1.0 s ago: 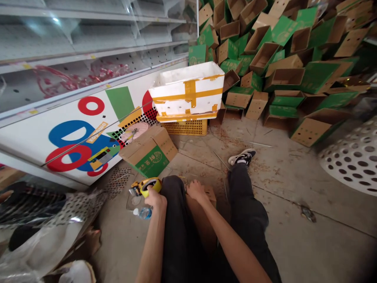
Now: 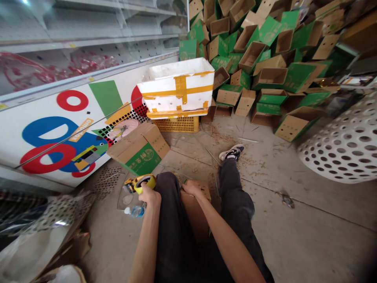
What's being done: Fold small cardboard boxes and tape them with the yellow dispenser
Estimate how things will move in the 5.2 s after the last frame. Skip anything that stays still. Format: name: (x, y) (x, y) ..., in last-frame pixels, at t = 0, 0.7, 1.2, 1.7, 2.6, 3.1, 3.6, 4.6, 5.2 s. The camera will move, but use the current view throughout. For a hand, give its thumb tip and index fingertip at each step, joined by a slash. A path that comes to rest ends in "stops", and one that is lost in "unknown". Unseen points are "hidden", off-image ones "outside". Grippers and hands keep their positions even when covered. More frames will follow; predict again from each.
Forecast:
right hand: (183, 184)/(186, 186) (183, 183)/(189, 185) (185, 184)/(189, 185) (187, 185)/(187, 184) (183, 183)/(187, 186) (184, 184)/(187, 185) (184, 184)/(189, 185) (189, 184)/(191, 184) (192, 184)/(191, 184)

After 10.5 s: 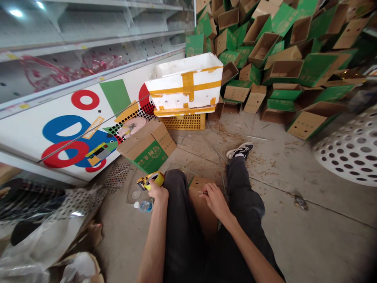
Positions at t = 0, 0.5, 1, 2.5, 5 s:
small brown cardboard box: (204, 208) (205, 205) (202, 189) (207, 198) (211, 182)
right hand: (202, 194)/(204, 195) (206, 192)/(203, 191) (201, 176)/(201, 169) (212, 176)/(213, 178) (206, 194)/(209, 180)

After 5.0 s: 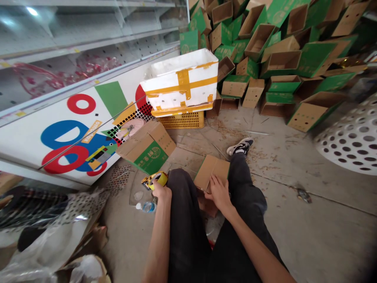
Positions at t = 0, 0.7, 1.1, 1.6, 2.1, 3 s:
right hand: (207, 191)/(210, 178) (210, 181)/(213, 171) (210, 182)/(213, 171) (208, 182)/(213, 171) stops

